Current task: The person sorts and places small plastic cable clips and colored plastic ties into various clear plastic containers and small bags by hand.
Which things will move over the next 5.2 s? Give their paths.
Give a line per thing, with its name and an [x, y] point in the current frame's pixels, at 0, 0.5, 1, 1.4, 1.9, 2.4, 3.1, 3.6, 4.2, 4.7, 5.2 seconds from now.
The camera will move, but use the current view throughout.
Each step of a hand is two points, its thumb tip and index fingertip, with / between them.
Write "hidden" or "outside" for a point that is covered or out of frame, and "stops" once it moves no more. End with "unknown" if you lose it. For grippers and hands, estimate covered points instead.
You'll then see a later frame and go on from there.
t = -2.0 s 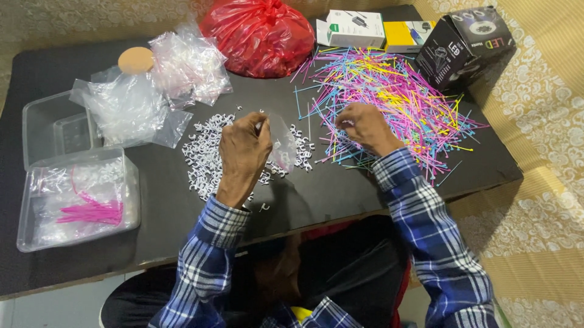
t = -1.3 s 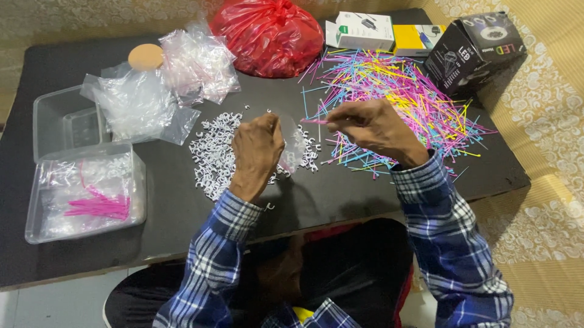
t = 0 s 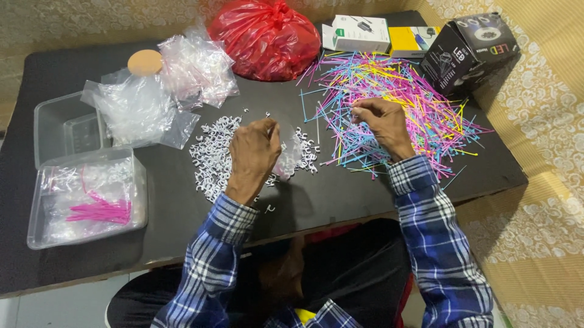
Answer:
pink plastic tie: [352, 116] [319, 120] hidden hidden hidden hidden hidden hidden hidden hidden hidden
pink plastic tie: hidden hidden hidden hidden hidden hidden [341, 125] [322, 115] hidden hidden hidden
right hand: [353, 110]/[351, 104] [328, 101]/[330, 99] [333, 121]/[334, 116] [355, 122]/[352, 118] [364, 127]/[357, 117] [360, 126]/[359, 122] [344, 119]/[343, 115] [332, 109]/[333, 103] [305, 138]/[303, 126] [325, 138]/[325, 137] [336, 130]/[343, 129]

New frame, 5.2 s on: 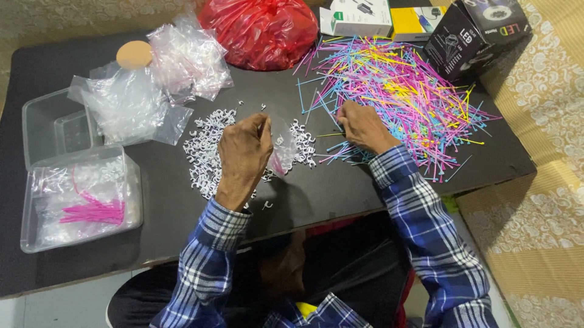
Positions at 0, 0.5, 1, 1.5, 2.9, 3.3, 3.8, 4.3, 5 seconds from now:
pink plastic tie: hidden [324, 156] [324, 154] [326, 142] hidden hidden hidden hidden hidden
left hand: [267, 124]/[272, 126] [265, 126]/[270, 130] [264, 125]/[270, 128] [265, 125]/[268, 133] [265, 124]/[267, 133] [270, 125]/[271, 134] [274, 123]/[274, 134] [271, 120]/[277, 126] [272, 120]/[278, 114]
right hand: [337, 120]/[343, 119] [331, 156]/[328, 154] [330, 156]/[329, 150] [337, 144]/[338, 141] [337, 126]/[335, 120] [347, 99]/[350, 96] [294, 128]/[290, 133] [275, 132]/[278, 137] [304, 122]/[293, 118]

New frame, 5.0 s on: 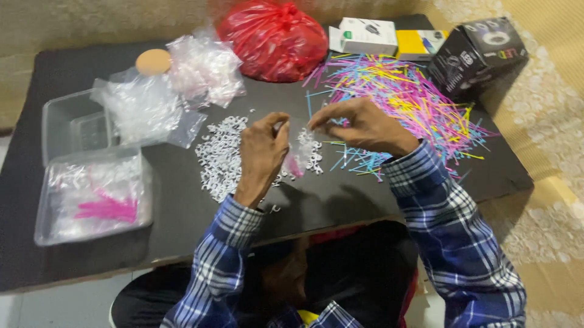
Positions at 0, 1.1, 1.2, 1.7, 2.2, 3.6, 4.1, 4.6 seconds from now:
small clear bag of pink ties: [297, 154] [316, 154] [315, 154] [313, 155] [309, 159] stops
pink plastic tie: hidden hidden hidden hidden hidden [380, 116] [369, 111] hidden
left hand: [285, 127]/[291, 121] [305, 127]/[309, 126] [304, 127]/[309, 127] [303, 128]/[307, 126] [300, 133]/[304, 131] [299, 131]/[303, 130] [301, 132]/[305, 131] [304, 130]/[308, 128]
right hand: [317, 130]/[307, 126] [399, 125]/[396, 124] [391, 117]/[392, 118] [395, 111]/[393, 109] [364, 127]/[364, 125] [378, 118]/[377, 112] [373, 113]/[377, 110] [316, 145]/[313, 130]

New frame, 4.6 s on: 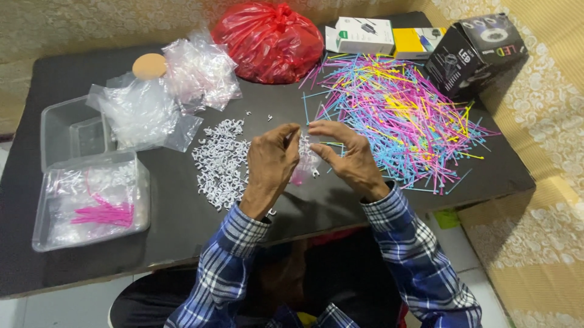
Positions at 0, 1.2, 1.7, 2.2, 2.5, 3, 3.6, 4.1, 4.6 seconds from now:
left hand: [299, 132]/[303, 129] [295, 137]/[299, 137] [292, 137]/[298, 135] [287, 139]/[293, 137] [286, 135]/[292, 133] [287, 135]/[293, 134] [290, 137]/[295, 135] [291, 137]/[295, 136] [284, 137]/[288, 136]
right hand: [310, 146]/[307, 131] [367, 129]/[367, 124] [378, 115]/[377, 111] [373, 123]/[375, 121] [382, 115]/[382, 110] [389, 101]/[397, 91] [387, 106]/[387, 99] [386, 106]/[389, 101] [353, 109]/[356, 105]

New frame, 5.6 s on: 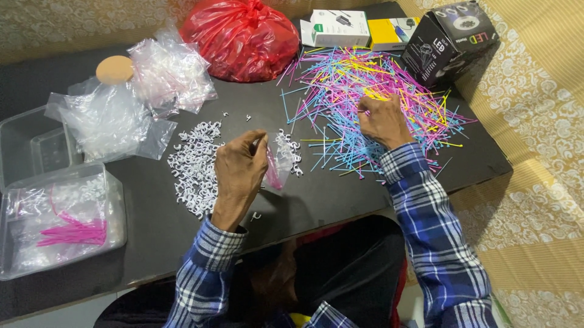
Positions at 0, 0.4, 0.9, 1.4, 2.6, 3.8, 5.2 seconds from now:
small clear bag of pink ties: [277, 167] [280, 168] [273, 167] [268, 164] [259, 165] [220, 153] [176, 162]
left hand: [263, 142]/[269, 140] [264, 141]/[269, 139] [259, 139]/[265, 137] [254, 138]/[260, 135] [247, 131]/[256, 127] [210, 150]/[190, 129] [171, 154]/[170, 159]
right hand: [361, 114]/[359, 112] [379, 111]/[374, 105] [345, 116]/[346, 115] [352, 107]/[351, 104] [257, 140]/[252, 146] [226, 147]/[231, 147] [194, 172]/[186, 159]

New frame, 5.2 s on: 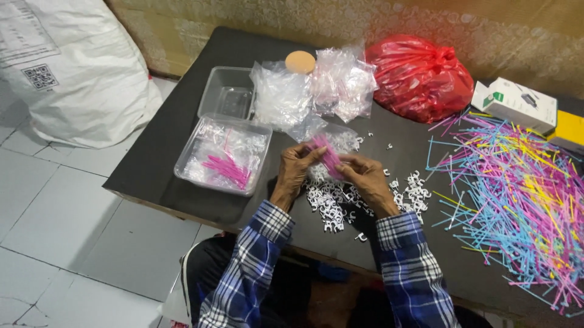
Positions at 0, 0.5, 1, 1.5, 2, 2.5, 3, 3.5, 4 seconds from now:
small clear bag of pink ties: [328, 154] [327, 157] [331, 156] [250, 168] [235, 165] stops
left hand: [332, 146]/[327, 149] [317, 142]/[316, 141] [321, 150]/[316, 151] [224, 170]/[223, 178] [204, 172]/[177, 154] [205, 173]/[203, 168] [227, 168]/[215, 157] [331, 138]/[336, 129] [317, 144]/[328, 129]
right hand: [337, 169]/[334, 155] [334, 174]/[332, 160] [343, 165]/[347, 153] [271, 156]/[278, 140] [256, 162]/[252, 148] [253, 167]/[250, 162] [295, 149]/[289, 139] [354, 126]/[359, 100] [363, 119]/[361, 111]

